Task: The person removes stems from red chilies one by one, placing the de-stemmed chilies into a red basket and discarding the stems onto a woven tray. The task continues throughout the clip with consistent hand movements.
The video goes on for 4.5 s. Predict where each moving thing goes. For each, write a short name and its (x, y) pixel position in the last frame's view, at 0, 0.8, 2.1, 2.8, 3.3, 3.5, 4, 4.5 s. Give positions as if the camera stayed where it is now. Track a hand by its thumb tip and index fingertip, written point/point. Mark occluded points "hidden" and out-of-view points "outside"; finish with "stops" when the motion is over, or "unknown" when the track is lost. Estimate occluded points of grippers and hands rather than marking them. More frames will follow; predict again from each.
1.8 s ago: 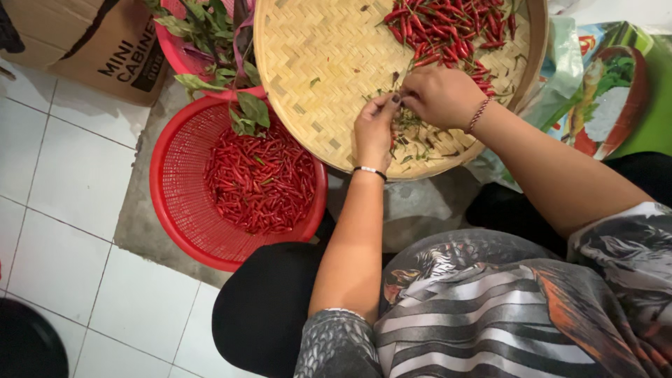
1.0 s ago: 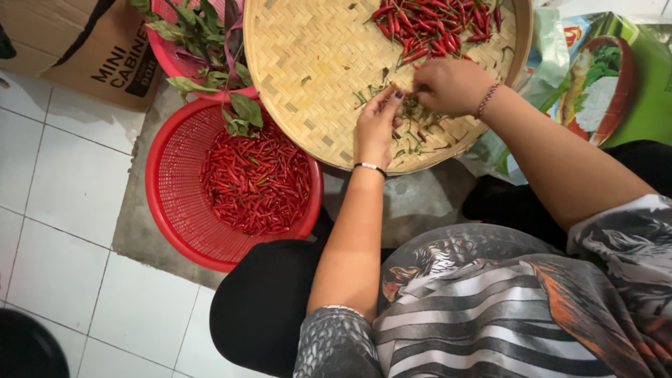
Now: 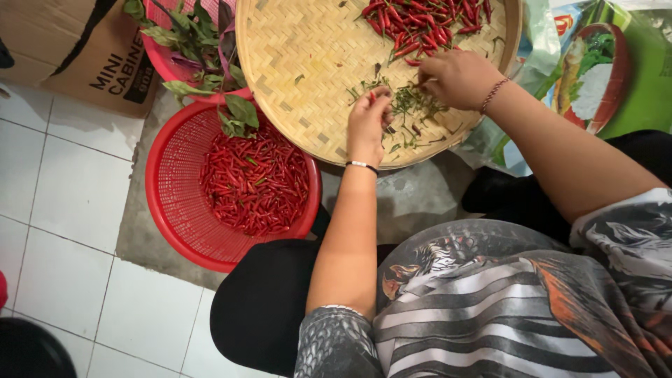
handful of red chilies: (382, 108) (376, 102) (400, 111) (412, 118) (401, 117) (387, 108) (286, 131) hidden
left hand: (386, 97)/(388, 91) (367, 88)/(370, 89) (396, 100)/(404, 100) (420, 98)/(425, 96) (398, 93)/(403, 97) (397, 91)/(401, 92) (270, 124)/(278, 125) (335, 94)/(300, 82)
right hand: (426, 87)/(423, 81) (437, 79)/(433, 74) (472, 71)/(473, 69) (416, 88)/(420, 86) (419, 90)/(416, 85) (411, 94)/(421, 91) (450, 85)/(453, 76) (430, 70)/(433, 64)

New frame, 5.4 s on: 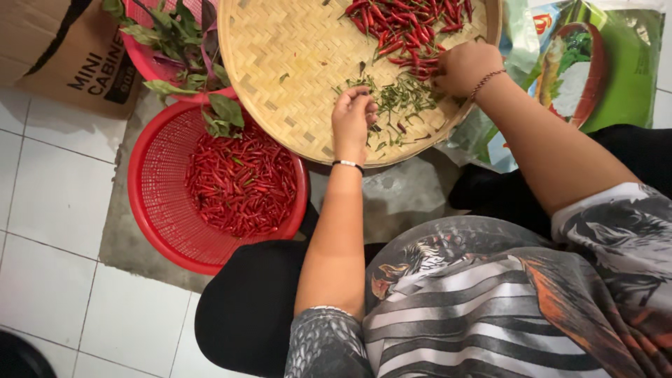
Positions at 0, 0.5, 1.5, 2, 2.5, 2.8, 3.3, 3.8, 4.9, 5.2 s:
handful of red chilies: hidden hidden (378, 103) (378, 111) (370, 112) (373, 117) (379, 114) (377, 107) (282, 133) hidden
left hand: (365, 97)/(367, 90) (382, 104)/(385, 98) (382, 105)/(383, 95) (370, 93)/(375, 93) (366, 96)/(372, 90) (368, 98)/(378, 91) (377, 98)/(382, 93) (371, 101)/(377, 91) (272, 117)/(273, 116) (258, 129)/(218, 138)
right hand: (439, 81)/(446, 72) (429, 88)/(429, 77) (419, 81)/(422, 76) (393, 100)/(390, 95) (419, 84)/(417, 76) (417, 89)/(416, 77) (387, 92)/(390, 90) (414, 74)/(412, 71) (406, 64)/(405, 60) (392, 66)/(392, 63)

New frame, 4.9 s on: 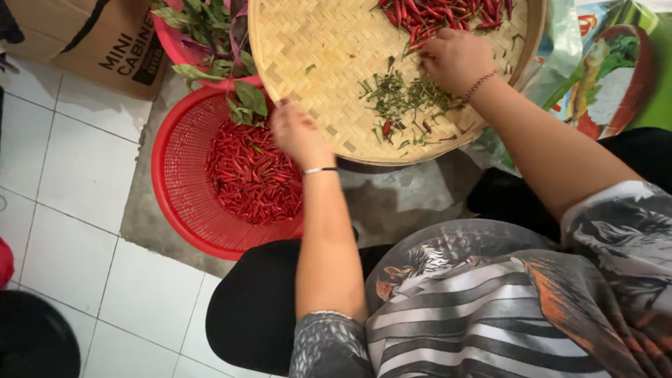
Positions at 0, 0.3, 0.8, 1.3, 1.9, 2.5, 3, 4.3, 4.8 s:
handful of red chilies: hidden hidden hidden hidden hidden hidden (392, 107) (373, 116) (388, 98)
red chili: (417, 45) (408, 53) (429, 81) (402, 87) hidden hidden hidden hidden hidden
left hand: (288, 106)/(289, 104) (274, 116)/(234, 124) (426, 94)/(431, 80) (401, 90)/(405, 76) (401, 85)/(403, 74) (387, 73)/(390, 70) (395, 91)/(393, 78) (370, 96)/(372, 88) (397, 89)/(400, 82)
right hand: (429, 57)/(428, 52) (414, 58)/(415, 56) (428, 65)/(430, 70) (445, 64)/(439, 61) (412, 82)/(413, 79) (429, 77)/(442, 74) (418, 71)/(419, 65) (406, 70)/(406, 63) (404, 68)/(403, 71)

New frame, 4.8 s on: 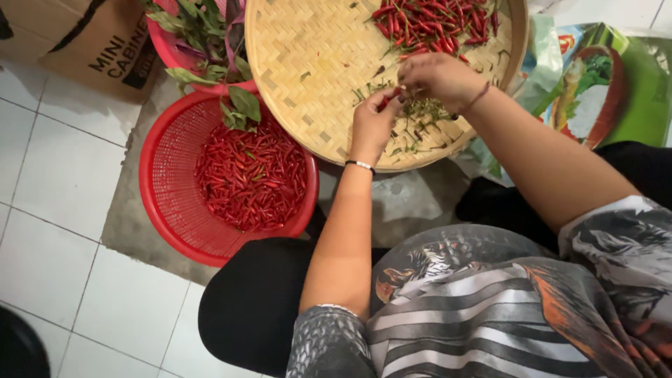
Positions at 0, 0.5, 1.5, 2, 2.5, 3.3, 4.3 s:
left hand: (397, 99)/(401, 92) (241, 132)/(219, 145) (402, 108)/(407, 100) (401, 110)/(400, 99) (418, 98)/(419, 97) (406, 98)/(407, 91) (389, 101)/(393, 95)
right hand: (405, 79)/(404, 82) (432, 84)/(440, 78) (422, 75)/(426, 86) (424, 94)/(428, 88) (431, 74)/(433, 79) (426, 99)/(428, 96) (446, 87)/(440, 82)

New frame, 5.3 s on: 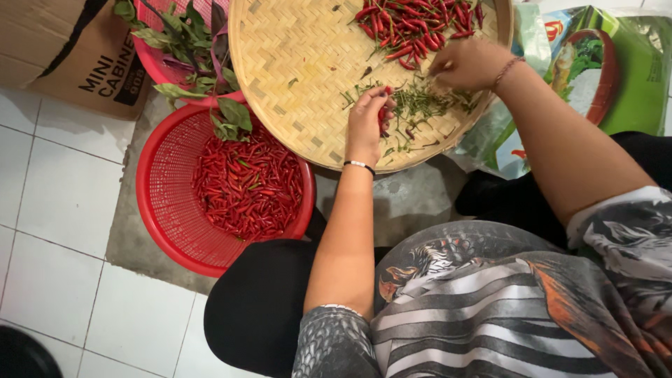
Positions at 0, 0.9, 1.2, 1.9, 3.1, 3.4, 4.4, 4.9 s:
left hand: (382, 97)/(388, 91) (411, 102)/(412, 95) (411, 103)/(416, 94) (400, 101)/(404, 96) (384, 102)/(393, 97) (394, 100)/(395, 91) (371, 104)/(375, 96) (376, 96)/(379, 100)
right hand: (443, 71)/(436, 69) (414, 80)/(412, 86) (454, 52)/(456, 57) (430, 75)/(425, 74) (445, 53)/(451, 47) (425, 74)/(428, 73) (436, 68)/(445, 61) (392, 101)/(397, 93)

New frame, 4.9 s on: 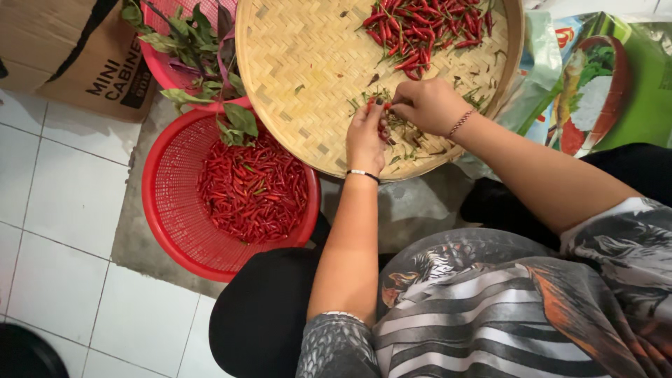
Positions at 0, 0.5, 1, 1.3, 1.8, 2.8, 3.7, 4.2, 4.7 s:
handful of red chilies: (383, 126) (369, 123) (382, 126) (375, 124) (380, 130) (274, 150) hidden hidden hidden
red chili: hidden hidden hidden hidden hidden hidden hidden (371, 82) (380, 107)
left hand: (378, 103)/(382, 107) (362, 105)/(368, 106) (383, 108)/(384, 102) (369, 105)/(376, 106) (379, 108)/(381, 104) (250, 135)/(259, 142) (349, 123)/(354, 115) (342, 108)/(338, 96) (384, 113)/(380, 110)
right hand: (394, 108)/(399, 101) (401, 129)/(393, 135) (420, 72)/(423, 68) (393, 121)/(386, 121) (415, 77)/(420, 68) (425, 56)/(425, 48) (420, 58)/(417, 54) (381, 86)/(376, 83) (384, 101)/(389, 100)

